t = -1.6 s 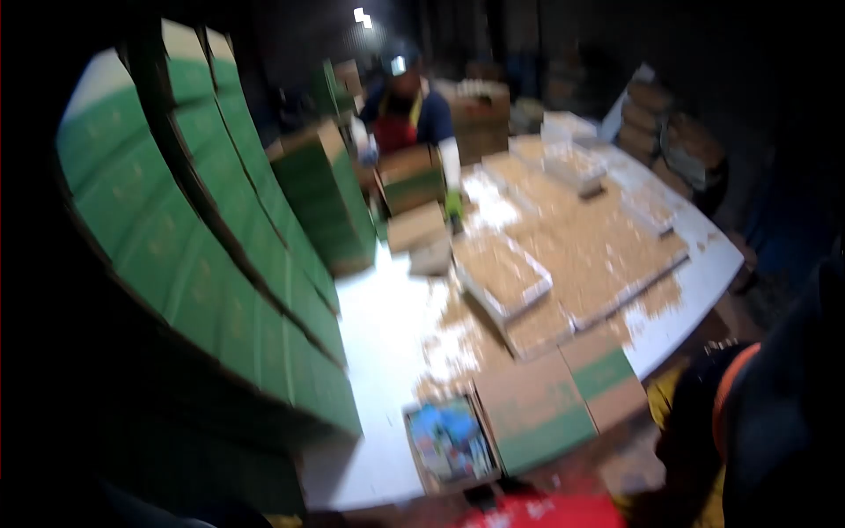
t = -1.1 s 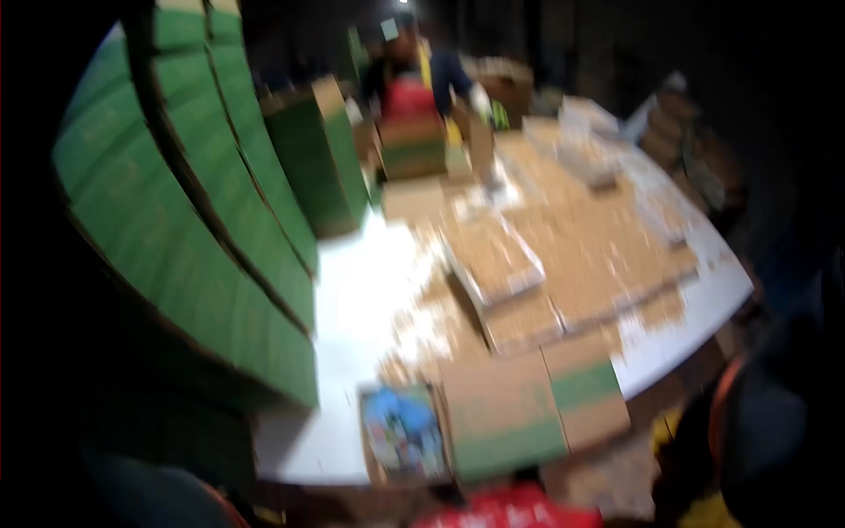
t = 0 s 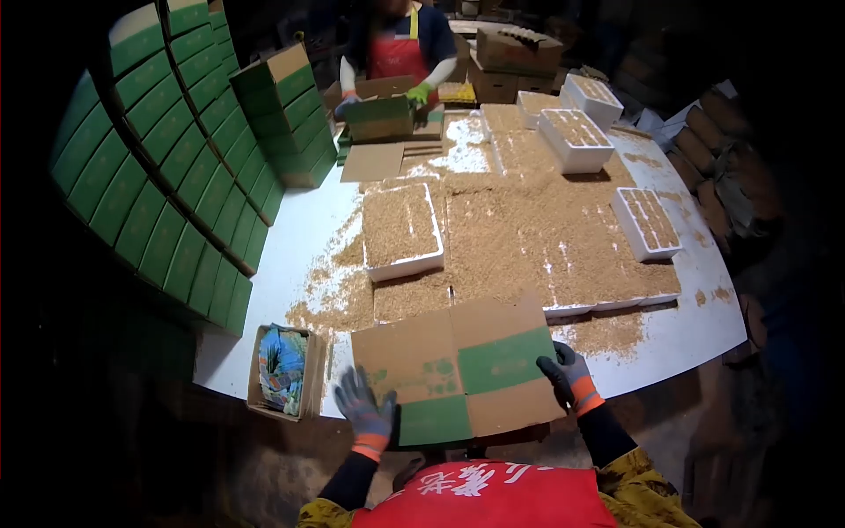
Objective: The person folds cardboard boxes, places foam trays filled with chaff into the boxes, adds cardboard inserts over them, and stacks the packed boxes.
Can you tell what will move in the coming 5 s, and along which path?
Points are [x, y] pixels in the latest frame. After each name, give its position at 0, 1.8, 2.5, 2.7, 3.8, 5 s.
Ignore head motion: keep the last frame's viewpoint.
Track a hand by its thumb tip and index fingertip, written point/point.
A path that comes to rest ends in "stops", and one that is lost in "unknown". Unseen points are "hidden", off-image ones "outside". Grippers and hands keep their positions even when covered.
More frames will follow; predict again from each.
green and brown cardboard box: [457, 370] [444, 363] [423, 348] [392, 382] [418, 379] [411, 380]
white foam tray of chaff: [401, 230] [401, 230] [401, 230] [401, 230] [551, 296] [439, 376]
left hand: [364, 393]/[349, 366] [417, 391]/[415, 380] [322, 373]/[321, 345] [326, 375]/[329, 357] [361, 369]/[344, 352] [368, 352]/[361, 339]
right hand: [539, 361]/[544, 347] [473, 406]/[473, 359] [507, 341]/[507, 320] [472, 424]/[465, 401] [596, 325]/[609, 315] [479, 364]/[495, 346]

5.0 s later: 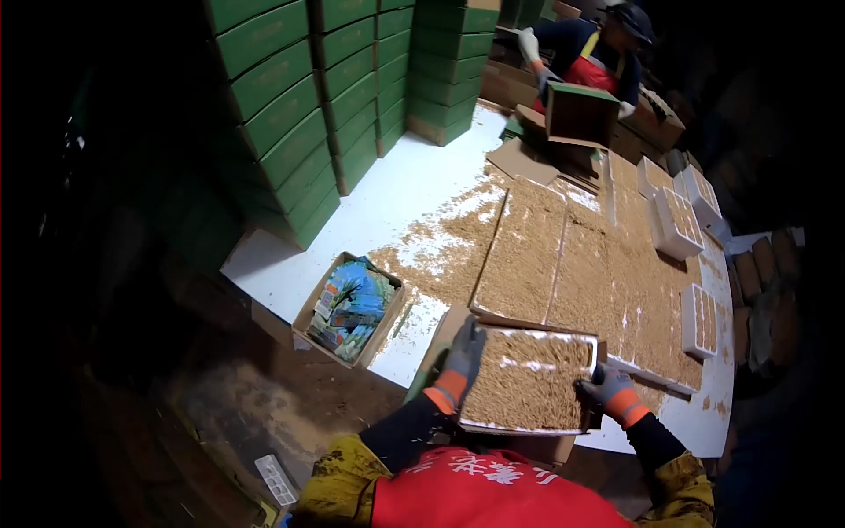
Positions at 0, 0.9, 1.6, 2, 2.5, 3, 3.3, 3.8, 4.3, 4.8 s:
green and brown cardboard box: [526, 378] [497, 372] stops
bunch of cardboard sheets: hidden hidden [317, 261] [317, 261] [318, 257] [339, 244] [340, 246] [327, 258] [323, 258] [270, 325]
left hand: [483, 334]/[472, 317] [250, 403]/[257, 402] [266, 396]/[269, 397] [267, 385]/[269, 384] [273, 289]/[278, 287] [292, 274]/[295, 270] [295, 271]/[298, 267] [281, 281]/[284, 275] [286, 271]/[289, 263] [256, 341]/[261, 336]
right hand: [579, 384]/[591, 373] [254, 358]/[254, 356] [308, 310]/[313, 302] [310, 300]/[306, 293] [314, 241]/[320, 233] [339, 240]/[338, 233] [341, 244]/[339, 237] [325, 258]/[326, 250] [307, 263]/[311, 253] [251, 313]/[252, 297]

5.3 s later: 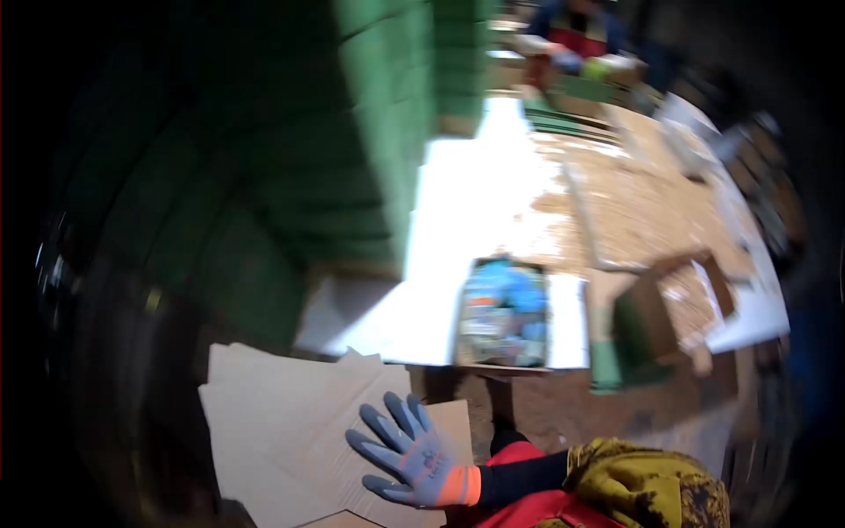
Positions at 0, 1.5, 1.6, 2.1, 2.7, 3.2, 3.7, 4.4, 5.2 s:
green and brown cardboard box: [667, 317] [681, 302] [680, 305] [680, 305] [680, 305] [680, 305] [680, 305] [681, 310] [668, 250]
bunch of cardboard sheets: [317, 436] [575, 140] stops
brown cardboard insert sheet: hidden [526, 220] [516, 221] [529, 198] [645, 186] [686, 201] [618, 331] [388, 308] [388, 308]
small blue printed packet: hidden hidden hidden hidden [527, 318] [608, 256] hidden hidden hidden
left hand: [378, 452]/[379, 443] [661, 287]/[640, 287] [672, 283]/[646, 281] [579, 317]/[561, 311] [514, 331]/[510, 319] [608, 277]/[606, 265] [677, 293]/[655, 281] [665, 320]/[632, 309] [576, 314]/[535, 311]
right hand: [370, 479]/[351, 433] [633, 222]/[622, 189] [618, 214]/[605, 185] [602, 198]/[592, 187] [699, 197]/[694, 192] [739, 227]/[733, 220] [718, 316]/[711, 314] [711, 295]/[705, 274] [713, 256]/[690, 259]

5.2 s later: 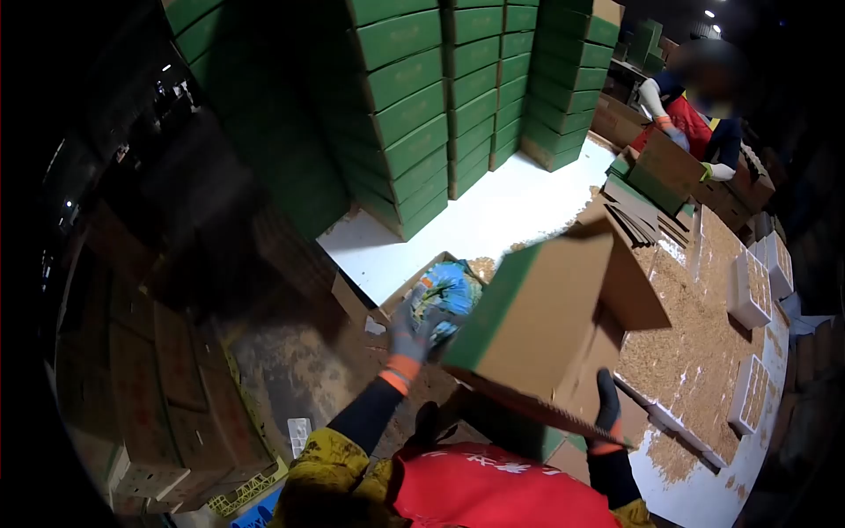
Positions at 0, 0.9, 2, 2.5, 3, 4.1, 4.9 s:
green and brown cardboard box: [554, 330] [385, 252] stops
green and brown cardboard box: [508, 425] [508, 425] [508, 425] [508, 425] [508, 425] [508, 425] [609, 402]
stack of grey cardboard sheets: hidden hidden [397, 287] [386, 286] [338, 308] [641, 258] [641, 258]
left hand: [432, 314]/[412, 293] [398, 359]/[395, 341] [309, 361]/[308, 359] [316, 370]/[314, 369] [313, 403]/[316, 405] [510, 388]/[509, 367] [597, 377]/[596, 334]
right hand: [605, 373]/[586, 361] [380, 252]/[398, 235] [370, 291]/[375, 289] [362, 285]/[369, 281] [318, 297]/[327, 289] [648, 346]/[652, 339] [678, 448]/[682, 439]

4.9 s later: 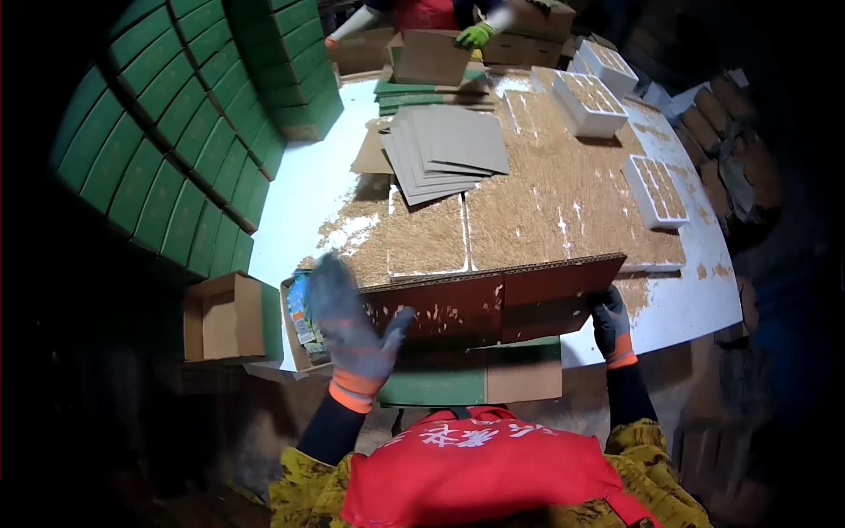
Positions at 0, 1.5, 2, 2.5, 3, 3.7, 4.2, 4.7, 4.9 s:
green and brown cardboard box: [482, 306] [481, 312] [487, 304] [455, 341] [468, 341] [468, 331] [470, 343] [485, 328] [485, 328]
white foam tray of chaff: [655, 190] [655, 190] [655, 190] [655, 190] [644, 233] [583, 283] [481, 329] stops
left hand: [403, 314]/[358, 281] [444, 323]/[399, 295] [427, 325]/[410, 304] [401, 323]/[392, 306] [406, 309]/[400, 292] [422, 294]/[405, 286] [372, 308]/[370, 293] [328, 324]/[317, 318] [317, 327]/[310, 322]
right hand: [594, 301]/[593, 289] [510, 313]/[523, 257] [580, 300]/[569, 289] [646, 243]/[653, 234] [644, 274]/[653, 270] [642, 320]/[643, 299] [532, 322]/[541, 283] [500, 229]/[504, 226] [480, 173]/[482, 142]

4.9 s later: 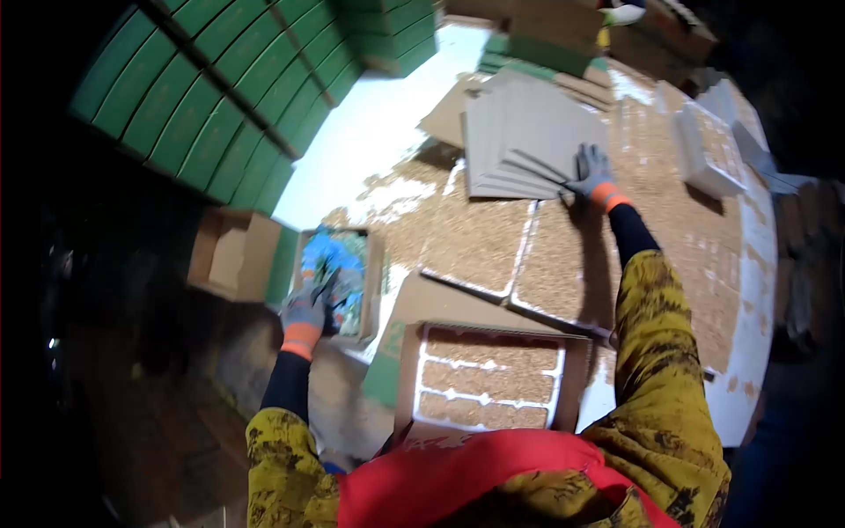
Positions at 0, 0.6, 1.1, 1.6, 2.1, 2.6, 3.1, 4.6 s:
green and brown cardboard box: [491, 383] [491, 383] [485, 392] [493, 388] [465, 384] [247, 251] [248, 241] [210, 367]
green and brown cardboard box: [393, 343] [393, 343] [393, 343] [393, 343] [393, 343] [393, 343] [393, 343] [500, 416]
brown cardboard insert sheet: [552, 132] [604, 166] [483, 405] [492, 393] [492, 393] [492, 393] [492, 393] hidden
small blue printed packet: [338, 288] [428, 362] hidden hidden hidden hidden hidden hidden
left hand: [321, 297]/[316, 287] [391, 365]/[407, 341] [431, 378]/[401, 334] [434, 386]/[433, 358] [366, 359]/[373, 327] [182, 281]/[208, 268] [210, 303]/[219, 284] [447, 433]/[459, 408]
right hand: [566, 186]/[583, 149] [660, 197]/[654, 193] [548, 420]/[571, 392] [581, 391]/[596, 357] [535, 385]/[525, 362] [279, 273]/[312, 252] [268, 245]/[280, 247] [518, 468]/[546, 431]

